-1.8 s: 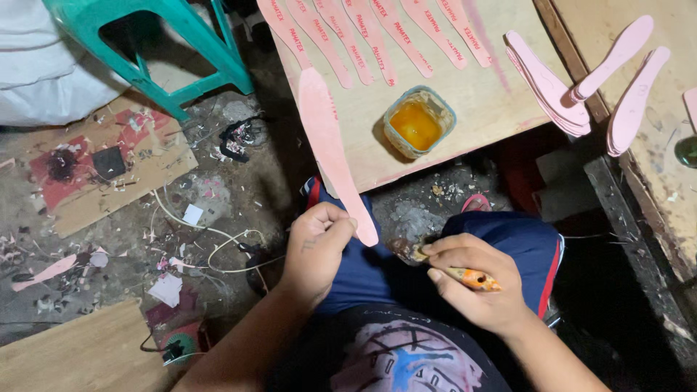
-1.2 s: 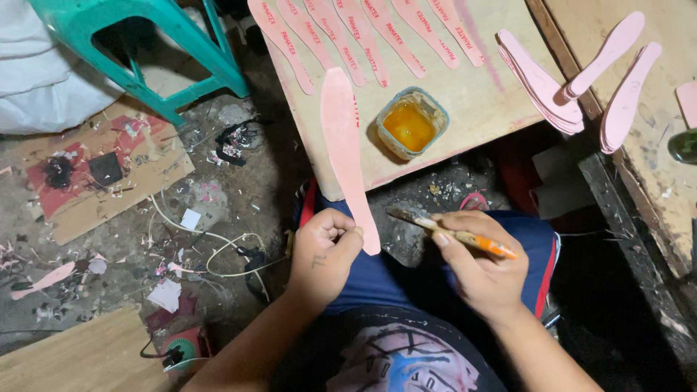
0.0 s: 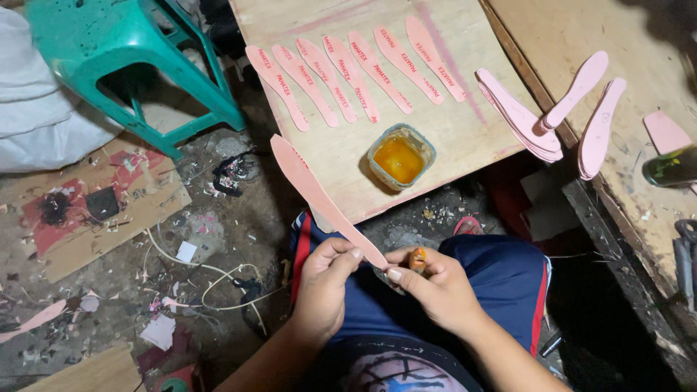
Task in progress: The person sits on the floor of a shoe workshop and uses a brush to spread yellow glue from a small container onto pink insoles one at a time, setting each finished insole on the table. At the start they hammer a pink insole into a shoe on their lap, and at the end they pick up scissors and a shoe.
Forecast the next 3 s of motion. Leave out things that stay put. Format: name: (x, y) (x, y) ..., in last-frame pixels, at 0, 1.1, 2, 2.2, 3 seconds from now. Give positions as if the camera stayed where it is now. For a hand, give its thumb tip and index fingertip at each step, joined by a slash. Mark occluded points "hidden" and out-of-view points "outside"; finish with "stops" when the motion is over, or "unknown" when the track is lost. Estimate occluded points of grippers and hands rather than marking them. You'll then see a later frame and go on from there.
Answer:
pink insole: (325, 201) (466, 63) (458, 58) stops
glue brush with orange handle: (406, 267) (496, 115) (478, 130) (450, 143) (454, 158)
left hand: (355, 253)/(358, 252) (335, 241)/(340, 247) (345, 224)/(347, 229) (346, 221)/(348, 227) (342, 236)/(345, 238)
right hand: (394, 274)/(386, 263) (496, 90)/(493, 91) (496, 111)/(469, 122) (467, 114)/(440, 128) (510, 188)/(494, 190)

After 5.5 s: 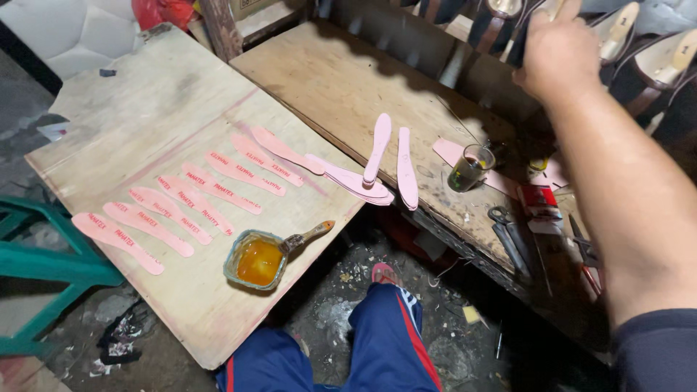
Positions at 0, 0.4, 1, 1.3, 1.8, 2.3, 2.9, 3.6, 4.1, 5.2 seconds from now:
black and brown shoe on a last: (548, 20) (666, 15) outside outside outside outside outside (276, 376) stops
wooden-handled hammer: hidden hidden (621, 341) (621, 341) (615, 292) (615, 243) stops
red-handled scissors: (585, 248) (585, 248) (585, 248) (585, 248) (585, 248) (585, 248) (588, 269) (590, 303) (594, 295) (601, 299)
right hand: (516, 72)/(549, 24) (640, 49)/(687, 7) outside/(342, 382) outside/(376, 337) (588, 308)/(625, 297) (607, 261)/(629, 240) (579, 282)/(605, 286) (598, 307)/(585, 313) (606, 294)/(598, 320) (613, 305)/(604, 319)

